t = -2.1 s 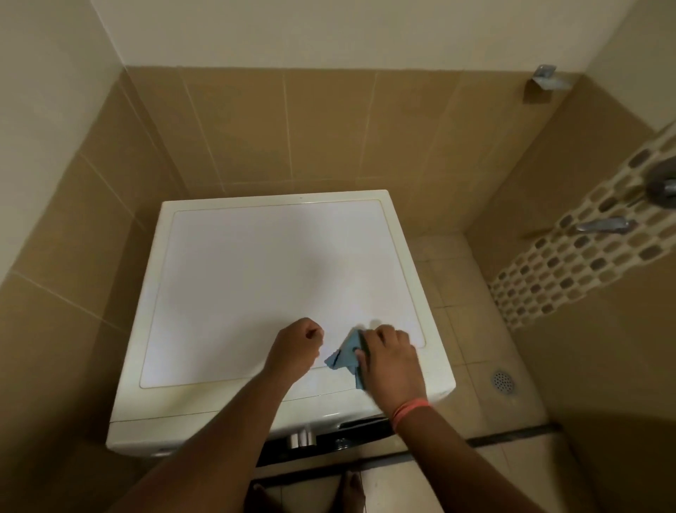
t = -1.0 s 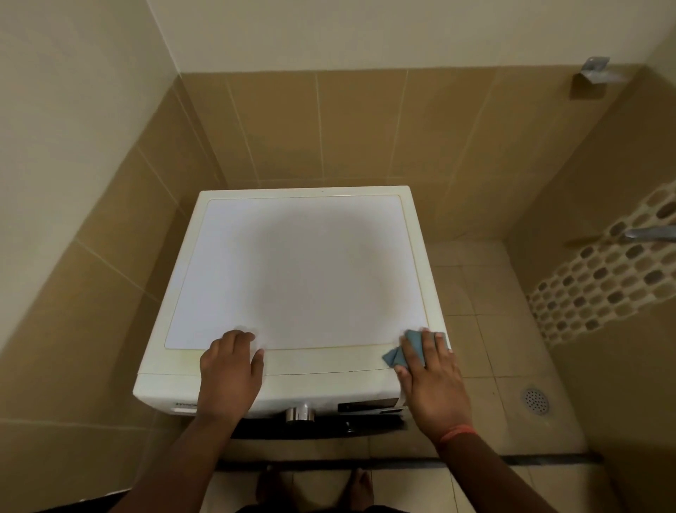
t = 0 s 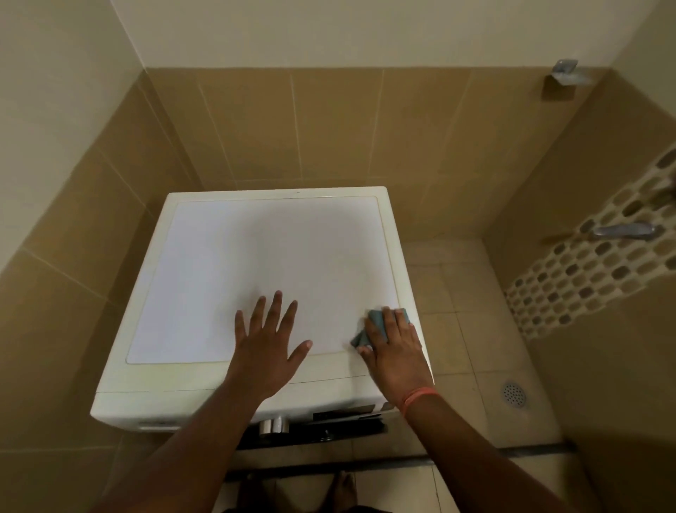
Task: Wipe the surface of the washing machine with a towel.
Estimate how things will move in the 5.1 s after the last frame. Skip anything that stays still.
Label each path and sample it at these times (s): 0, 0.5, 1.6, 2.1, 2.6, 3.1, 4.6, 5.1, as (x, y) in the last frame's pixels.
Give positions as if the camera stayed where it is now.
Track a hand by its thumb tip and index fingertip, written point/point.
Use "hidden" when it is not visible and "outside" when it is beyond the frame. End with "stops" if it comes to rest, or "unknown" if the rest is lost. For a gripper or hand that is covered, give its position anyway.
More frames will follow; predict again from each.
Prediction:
small blue towel: (378, 328) (385, 329) (379, 315) (376, 295) (370, 269) (355, 252) (342, 207) (333, 193)
left hand: (308, 337)/(291, 304) (326, 335)/(310, 302) (298, 308)/(293, 280) (318, 291)/(305, 264) (311, 277)/(296, 252) (305, 268)/(289, 250) (253, 263)/(236, 246) (264, 273)/(247, 253)
right hand: (366, 345)/(370, 317) (372, 347)/(378, 318) (362, 328)/(377, 304) (360, 309)/(373, 287) (352, 279)/(364, 262) (347, 263)/(348, 245) (341, 217)/(335, 204) (330, 197)/(328, 188)

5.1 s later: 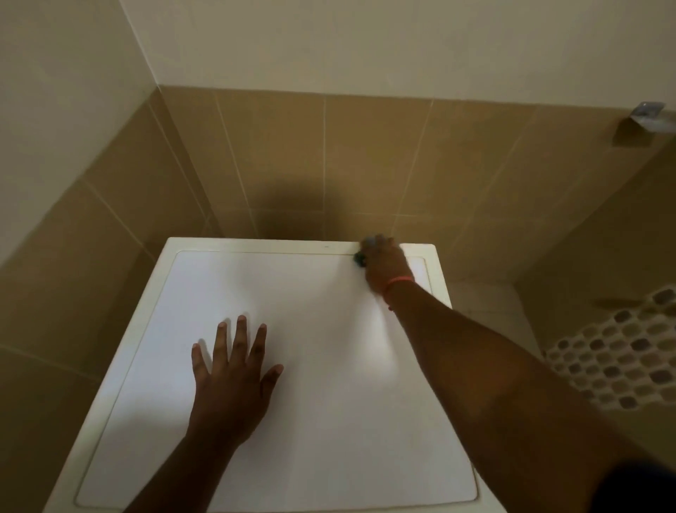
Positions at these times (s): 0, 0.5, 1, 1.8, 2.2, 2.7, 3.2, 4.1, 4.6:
small blue towel: (370, 251) (368, 288) (346, 394) (311, 496) outside outside outside (337, 389) (328, 355)
left hand: (279, 368)/(258, 332) (297, 366)/(276, 332) (308, 382)/(288, 345) (276, 426)/(262, 370) (280, 428)/(267, 372) (298, 433)/(279, 376) (272, 492)/(242, 429) (234, 418)/(222, 372) (233, 392)/(226, 349)
right hand: (367, 256)/(364, 243) (369, 304)/(359, 282) (339, 416)/(337, 377) outside/(313, 467) outside/(317, 512) outside outside/(301, 488) (336, 423)/(334, 374) (320, 372)/(322, 342)

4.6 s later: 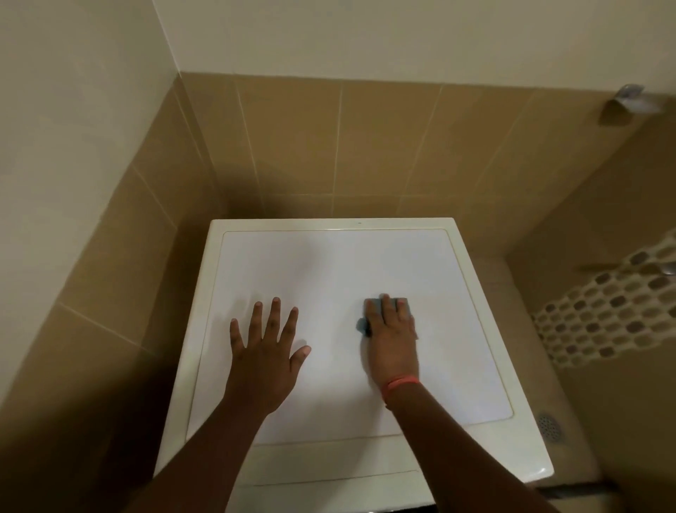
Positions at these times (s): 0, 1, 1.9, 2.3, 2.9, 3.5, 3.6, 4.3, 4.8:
small blue towel: (377, 315) (321, 283) (286, 243) (290, 263) (334, 270) (314, 324) (309, 342) (323, 393) (342, 436)
left hand: (307, 348)/(290, 315) (303, 327)/(291, 300) (277, 325)/(262, 296) (268, 322)/(251, 297) (276, 324)/(255, 296) (294, 330)/(271, 304) (301, 332)/(278, 304) (308, 370)/(274, 336) (311, 413)/(271, 375)
right hand: (371, 330)/(370, 305) (322, 300)/(314, 277) (285, 254)/(278, 239) (287, 278)/(282, 259) (332, 285)/(330, 266) (309, 342)/(299, 327) (305, 363)/(292, 341) (323, 419)/(311, 387) (356, 457)/(330, 433)

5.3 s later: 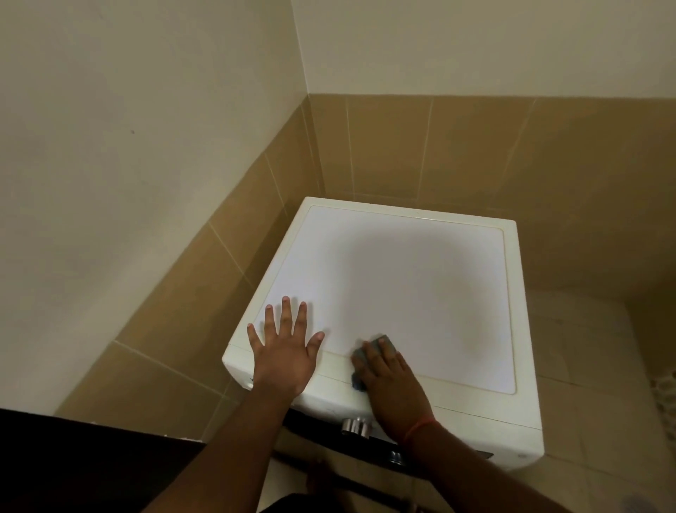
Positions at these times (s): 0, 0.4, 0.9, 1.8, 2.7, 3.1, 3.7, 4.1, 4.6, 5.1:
small blue towel: (367, 359) (323, 360) (285, 352) (268, 294) (338, 293) (342, 281) (278, 282) (291, 251) (321, 221) (299, 207)
left hand: (318, 330)/(299, 299) (281, 333)/(265, 303) (248, 317)/(231, 293) (236, 293)/(229, 277) (285, 294)/(279, 276) (289, 297)/(283, 281) (261, 284)/(257, 269) (250, 276)/(248, 267) (271, 272)/(268, 268) (290, 277)/(283, 265)
right hand: (365, 382)/(358, 356) (321, 381)/(316, 359) (291, 379)/(274, 353) (263, 310)/(260, 292) (331, 302)/(334, 288) (338, 293)/(337, 278) (277, 296)/(269, 284) (292, 260)/(288, 249) (312, 230)/(318, 219) (295, 214)/(295, 204)

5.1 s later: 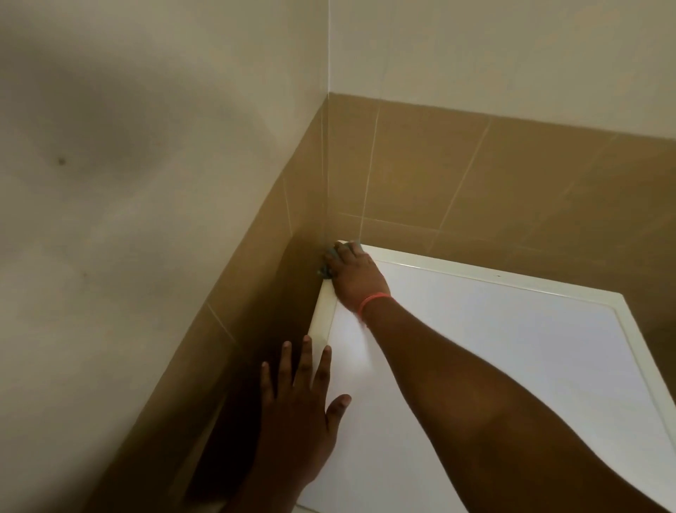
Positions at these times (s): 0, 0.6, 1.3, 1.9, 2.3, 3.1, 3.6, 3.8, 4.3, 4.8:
small blue towel: (335, 259) (390, 279) (364, 338) (393, 468) outside outside outside outside outside outside
left hand: (349, 395)/(323, 361) (340, 397)/(313, 368) (334, 410)/(306, 377) (332, 464)/(296, 414) outside/(303, 465) outside outside outside outside outside
right hand: (330, 270)/(327, 253) (384, 292)/(384, 275) (360, 360)/(353, 333) (394, 500)/(375, 458) outside outside outside outside outside outside

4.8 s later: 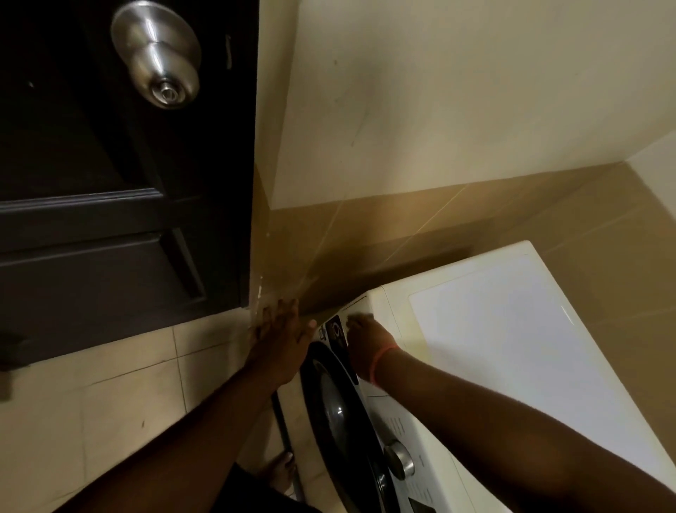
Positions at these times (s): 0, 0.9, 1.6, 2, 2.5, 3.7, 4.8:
small blue towel: (356, 322) (354, 318) (360, 350) (350, 347) (359, 325) (380, 407) (408, 424)
left hand: (311, 320)/(296, 297) (311, 312)/(300, 290) (309, 314)/(300, 290) (300, 315)/(295, 291) (342, 328)/(340, 302) (348, 348)/(351, 315) (371, 369)/(379, 333)
right hand: (358, 355)/(355, 334) (363, 354)/(354, 329) (351, 365)/(351, 351) (347, 365)/(341, 347) (368, 350)/(364, 335) (384, 439)/(381, 422) (388, 463)/(407, 423)

